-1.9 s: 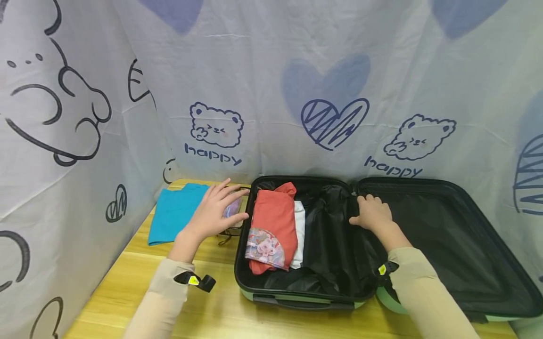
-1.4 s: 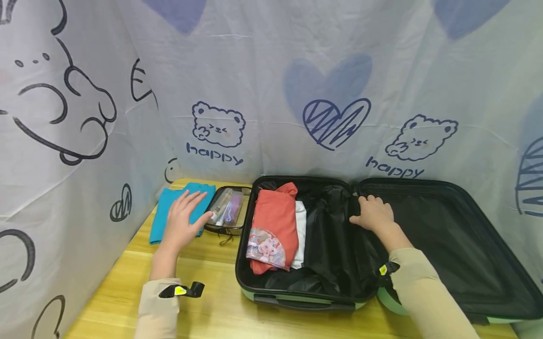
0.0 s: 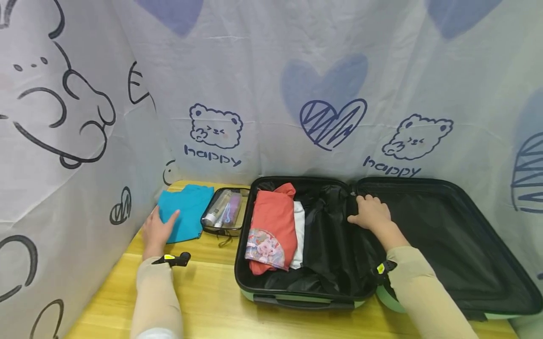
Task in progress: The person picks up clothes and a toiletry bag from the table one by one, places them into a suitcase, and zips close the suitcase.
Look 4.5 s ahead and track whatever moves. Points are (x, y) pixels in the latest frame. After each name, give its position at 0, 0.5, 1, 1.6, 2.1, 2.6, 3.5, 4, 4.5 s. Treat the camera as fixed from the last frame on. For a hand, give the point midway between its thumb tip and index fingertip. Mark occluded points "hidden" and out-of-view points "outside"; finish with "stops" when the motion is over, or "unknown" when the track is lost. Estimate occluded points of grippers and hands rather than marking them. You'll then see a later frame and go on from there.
folded turquoise shirt: (182, 213) (183, 213) (185, 212) (185, 212) (184, 213) (180, 208) (187, 189) (201, 181) (220, 181)
left hand: (171, 206) (179, 209) (182, 208) (187, 207) (183, 204) (181, 198) (186, 182) (199, 177) (215, 174)

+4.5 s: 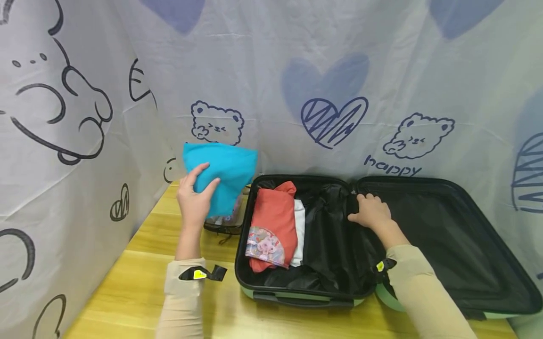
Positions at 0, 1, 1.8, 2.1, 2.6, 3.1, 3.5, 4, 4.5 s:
folded turquoise shirt: (220, 176) (265, 190) (275, 208) (279, 209) (285, 210) (283, 223) (282, 223) (284, 224) hidden
left hand: (215, 171) (255, 182) (268, 194) (274, 198) (278, 198) (275, 213) (272, 207) (293, 194) unknown

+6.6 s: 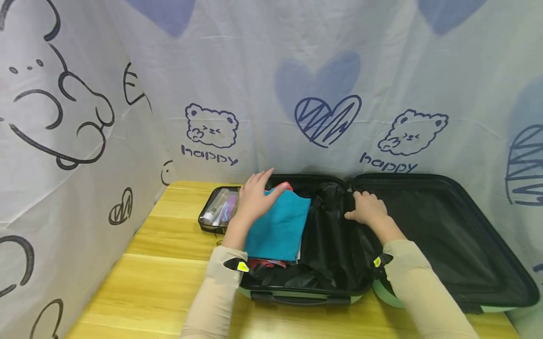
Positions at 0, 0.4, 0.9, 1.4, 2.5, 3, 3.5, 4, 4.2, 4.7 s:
left hand: (277, 177) (261, 176) (235, 177) (217, 177) (214, 195) (215, 202) (215, 203) (214, 201) (212, 201) (204, 199)

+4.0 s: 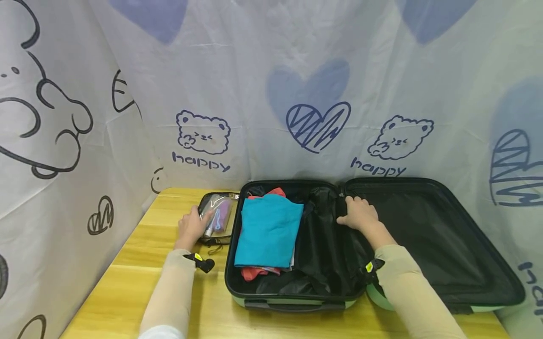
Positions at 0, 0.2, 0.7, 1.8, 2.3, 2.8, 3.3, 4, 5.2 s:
clear toiletry bag: (218, 217) (216, 216) (209, 212) (207, 203) (208, 197) (213, 187) (228, 178) (262, 175) (310, 213)
left hand: (206, 207) (204, 207) (196, 205) (198, 191) (197, 184) (203, 176) (218, 167) (249, 165) (295, 194)

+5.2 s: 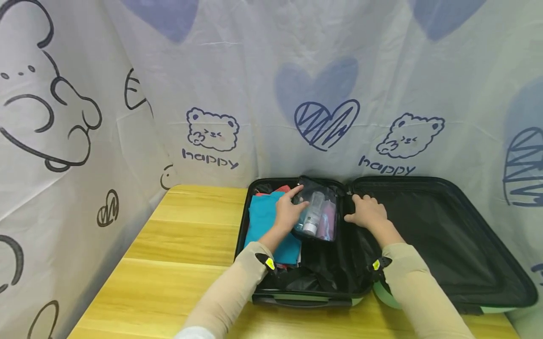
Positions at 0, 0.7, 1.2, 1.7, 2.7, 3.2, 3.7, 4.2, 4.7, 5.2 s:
clear toiletry bag: (317, 211) (324, 223) stops
left hand: (303, 192) (312, 205) (316, 207) (313, 214) (311, 212) (299, 189) (277, 186) (246, 198) (246, 218) (250, 224)

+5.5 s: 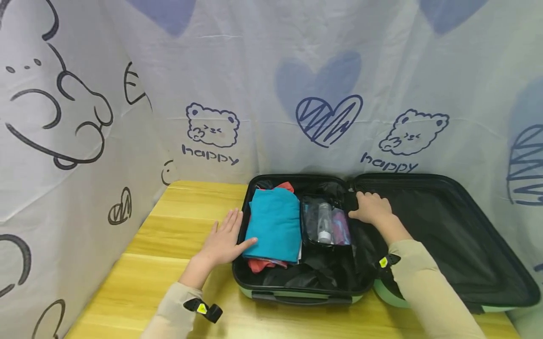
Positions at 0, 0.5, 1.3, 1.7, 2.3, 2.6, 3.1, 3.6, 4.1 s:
green suitcase lid with black lining: (442, 240) (442, 240) (442, 240) (442, 240) (442, 240) (442, 240) (439, 239) (440, 237) (443, 221)
right hand: (348, 202) (363, 202) (426, 227) (458, 243) (486, 286) (490, 294) (476, 295) (478, 290) (495, 268)

